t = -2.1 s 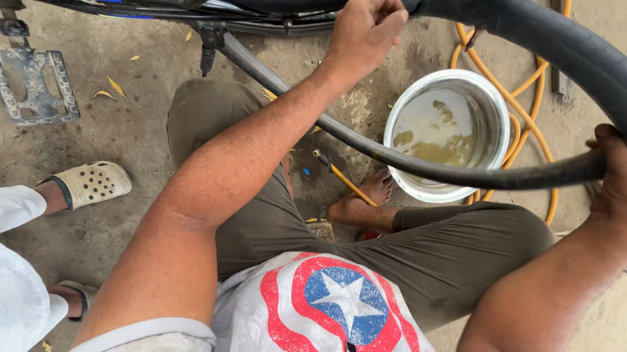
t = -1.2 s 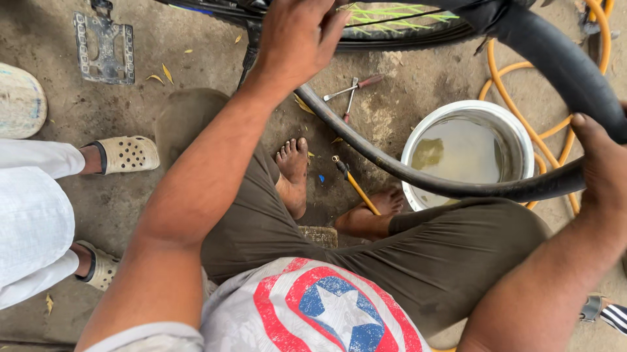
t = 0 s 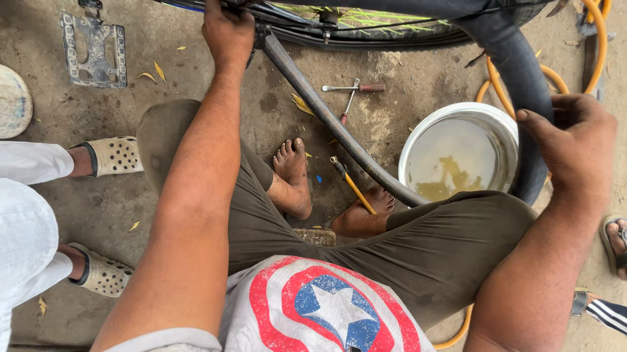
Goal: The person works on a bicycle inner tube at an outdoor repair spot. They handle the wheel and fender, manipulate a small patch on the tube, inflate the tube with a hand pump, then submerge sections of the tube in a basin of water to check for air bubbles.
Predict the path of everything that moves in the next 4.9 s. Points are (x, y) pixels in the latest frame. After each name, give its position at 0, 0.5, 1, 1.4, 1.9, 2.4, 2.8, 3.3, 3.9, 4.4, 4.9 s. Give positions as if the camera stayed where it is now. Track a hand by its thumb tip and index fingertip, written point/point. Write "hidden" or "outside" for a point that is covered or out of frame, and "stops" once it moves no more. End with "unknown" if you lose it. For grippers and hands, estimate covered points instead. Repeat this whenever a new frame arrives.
black rubber inner tube: (529, 98) (516, 66) (543, 56) (492, 50) (499, 36) (498, 44) (482, 39) (469, 40) (477, 42) (470, 40) (477, 46)
right hand: (520, 117)/(545, 100) (505, 88)/(528, 80) (517, 74)/(533, 68) (470, 76)/(506, 45) (486, 55)/(514, 53) (491, 67)/(516, 60) (476, 58)/(504, 55) (466, 62)/(495, 52) (470, 63)/(497, 55) (462, 68)/(491, 52) (464, 72)/(495, 56)

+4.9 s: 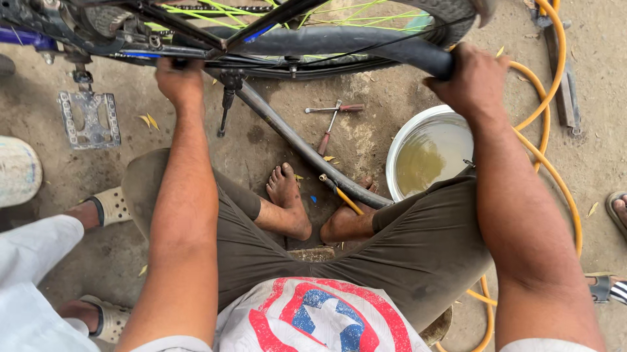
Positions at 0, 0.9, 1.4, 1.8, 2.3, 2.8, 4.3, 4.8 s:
black rubber inner tube: (431, 59) (443, 64) (474, 101) (448, 119) (355, 92) (246, 68) (353, 123) (354, 132)
orange air hose: (349, 201) (349, 201) (349, 201) (349, 201) (349, 201) (348, 208) (331, 188) (333, 189)
left hand: (197, 44)/(179, 42) (176, 42)/(170, 38) (251, 80)/(242, 71) (371, 142)/(371, 115) (353, 172)/(340, 147) (237, 99)/(220, 77) (326, 146)/(325, 133) (323, 151)/(317, 138)
right hand: (428, 82)/(453, 64) (439, 75)/(457, 70) (468, 133)/(478, 122) (441, 142)/(448, 122) (390, 67)/(388, 62) (329, 186)/(332, 176) (349, 120)/(333, 137) (339, 116)/(329, 135)

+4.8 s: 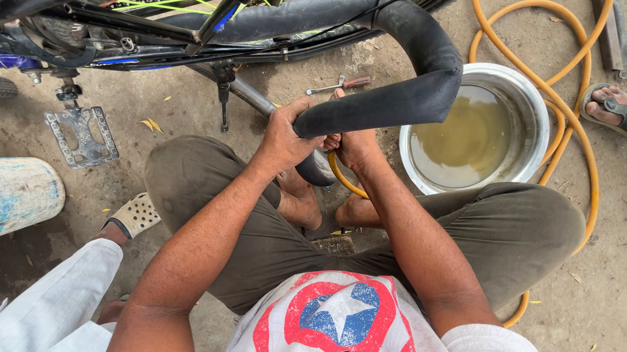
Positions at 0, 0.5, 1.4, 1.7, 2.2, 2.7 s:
black rubber inner tube: (358, 110) (372, 128) (374, 132) (374, 133) (403, 127) (450, 139)
orange air hose: (340, 176) (348, 179) (348, 184) (348, 185) (551, 136) (553, 117)
left hand: (326, 135)/(317, 122) (334, 138)/(319, 130) (342, 141)/(325, 129) (343, 144)/(329, 128) (372, 161)/(357, 132) (410, 191)/(395, 117)
right hand: (340, 94)/(331, 116) (326, 105)/(326, 123) (326, 111)/(322, 127) (324, 110)/(320, 125) (353, 125)/(345, 118) (467, 152)/(443, 137)

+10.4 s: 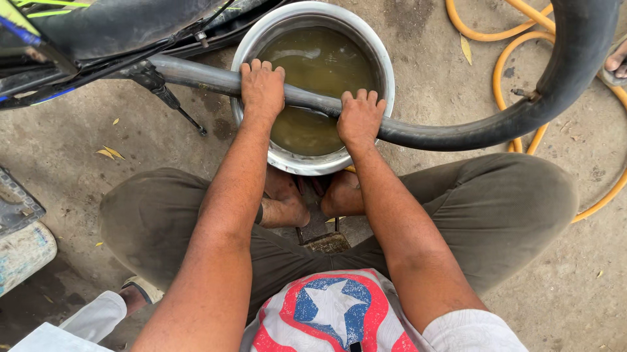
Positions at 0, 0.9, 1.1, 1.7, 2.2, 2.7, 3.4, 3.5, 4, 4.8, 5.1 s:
black rubber inner tube: (436, 138) (431, 142) (432, 142) (435, 137) (435, 128) (404, 130) (460, 123) (464, 106) (418, 78) (412, 93) (406, 96)
left hand: (275, 88)/(277, 78) (277, 89)/(277, 80) (282, 88)/(277, 80) (281, 81)/(280, 75) (280, 79)/(281, 72) (177, 78)/(154, 68) (313, 128)/(311, 96) (313, 136)/(302, 110) (293, 135)/(300, 118) (302, 130)/(295, 125) (296, 140)/(294, 131)
right hand: (349, 109)/(348, 104) (347, 114)/(344, 105) (347, 114)/(345, 106) (347, 110)/(346, 103) (350, 112)/(353, 94) (322, 115)/(333, 91) (398, 137)/(404, 106) (396, 126)/(400, 101) (345, 105)/(344, 83) (352, 82)/(353, 82) (350, 84)/(352, 85)

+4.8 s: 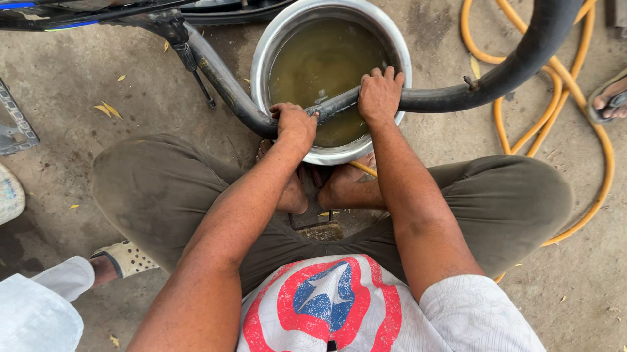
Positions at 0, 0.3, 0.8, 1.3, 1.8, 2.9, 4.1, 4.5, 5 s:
black rubber inner tube: (421, 101) (415, 103) (414, 102) (420, 98) (424, 92) (350, 96) (345, 100) (344, 97) (340, 107)
left hand: (309, 121)/(302, 116) (303, 129)/(300, 121) (298, 134)/(299, 122) (299, 136)/(313, 118) (285, 139)/(288, 124) (310, 123)/(311, 118) (306, 130)/(305, 127) (309, 121)/(309, 120) (308, 135)/(320, 114)
right hand: (366, 82)/(366, 82) (363, 83)/(364, 85) (367, 89)/(367, 85) (368, 88)/(368, 83) (349, 122)/(352, 100) (362, 91)/(366, 80) (365, 85)/(363, 82) (363, 83)/(363, 79) (344, 111)/(343, 94)

